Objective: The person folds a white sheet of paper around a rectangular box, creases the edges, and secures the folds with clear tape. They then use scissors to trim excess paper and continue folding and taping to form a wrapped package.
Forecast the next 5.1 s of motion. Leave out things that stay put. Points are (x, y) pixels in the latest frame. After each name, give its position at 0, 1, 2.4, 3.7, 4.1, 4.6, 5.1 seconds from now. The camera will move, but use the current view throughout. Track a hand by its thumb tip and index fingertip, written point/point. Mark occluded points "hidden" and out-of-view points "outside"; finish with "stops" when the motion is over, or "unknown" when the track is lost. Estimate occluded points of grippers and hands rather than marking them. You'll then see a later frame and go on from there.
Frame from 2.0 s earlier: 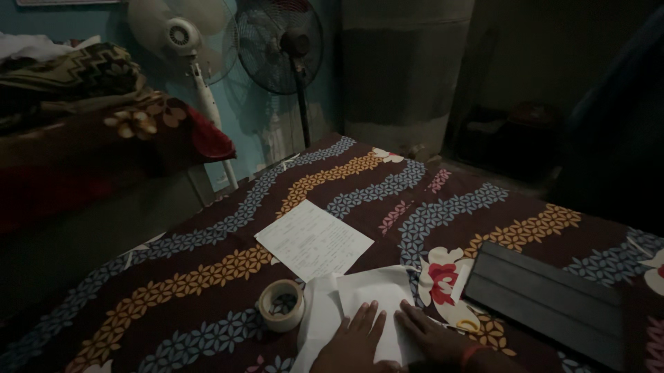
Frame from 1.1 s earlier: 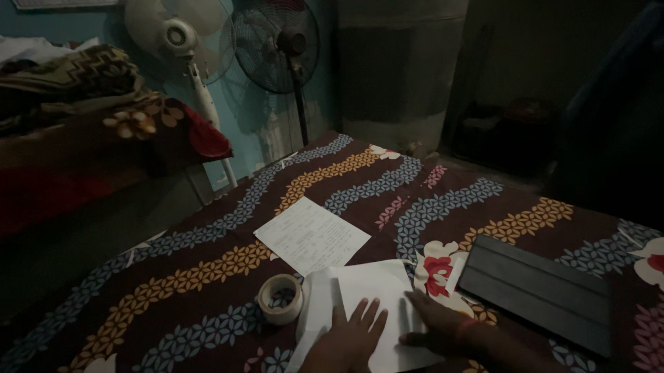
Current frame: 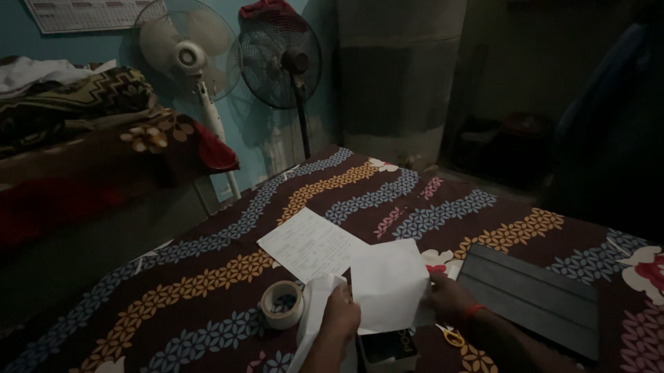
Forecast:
white wrapping sheet: (390, 286) (384, 293) (381, 281) (380, 320) (380, 318) (376, 317) (383, 320)
left hand: (355, 303)/(352, 289) (376, 305)/(368, 289) (368, 303)/(342, 284) (372, 337)/(332, 308) (376, 342)/(332, 310) (374, 347)/(335, 316) (376, 347)/(351, 313)
right hand: (421, 297)/(417, 280) (417, 316)/(419, 311) (416, 307)/(409, 297) (430, 345)/(423, 335) (411, 343)/(413, 339) (397, 336)/(410, 325) (402, 324)/(403, 331)

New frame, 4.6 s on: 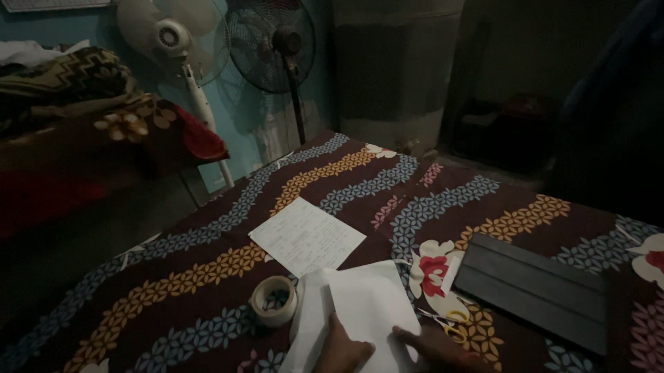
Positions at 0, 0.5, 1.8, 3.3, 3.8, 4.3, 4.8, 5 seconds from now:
white wrapping sheet: (373, 313) (381, 316) (368, 279) (367, 303) (363, 304) (361, 306) (368, 315) (369, 316)
creased white paper: (310, 318) (310, 318) (309, 292) (334, 243) stops
flat folded white paper: hidden hidden (338, 341) (373, 362) (360, 356) (355, 349) (377, 371) (377, 371)
left hand: (372, 344)/(331, 312) (374, 345)/(347, 308) (334, 347)/(305, 306) (348, 339)/(339, 342) (335, 325)/(332, 330) (337, 315)/(330, 315) (360, 311)/(343, 306) (357, 313)/(349, 313)
right hand: (395, 334)/(409, 320) (401, 320)/(402, 326) (386, 322)/(385, 286) (378, 349)/(400, 284) (371, 352)/(398, 290) (366, 355)/(394, 297) (382, 330)/(393, 313) (388, 315)/(388, 320)

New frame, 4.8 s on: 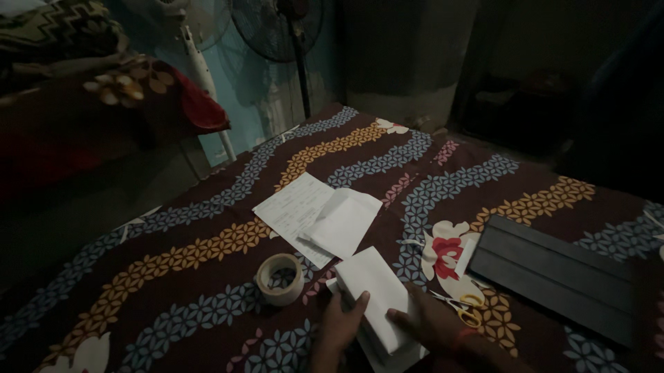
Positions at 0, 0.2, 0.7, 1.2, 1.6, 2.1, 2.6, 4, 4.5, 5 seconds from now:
white wrapping sheet: (376, 296) (377, 298) (379, 297) (384, 296) (379, 296) (381, 296) (380, 301) (372, 292) (370, 281) (370, 283)
flat folded white paper: (382, 352) (382, 352) (382, 352) (393, 354) (395, 351) (402, 348) (407, 341) (407, 341) (390, 347) (393, 351)
left hand: (368, 293)/(349, 287) (365, 295)/(355, 294) (368, 295)/(358, 321) (363, 292)/(356, 318) (359, 290)/(356, 316) (360, 290)/(358, 306) (358, 283)/(358, 295) (340, 287)/(342, 295) (348, 317)/(340, 291) (348, 319)/(342, 291)
right hand: (391, 313)/(402, 295) (397, 298)/(396, 302) (408, 297)/(406, 316) (426, 332)/(420, 329) (416, 332)/(410, 330) (412, 315)/(416, 317) (402, 275)/(398, 286) (361, 300)/(383, 250) (365, 325)/(383, 262) (367, 323)/(384, 262)

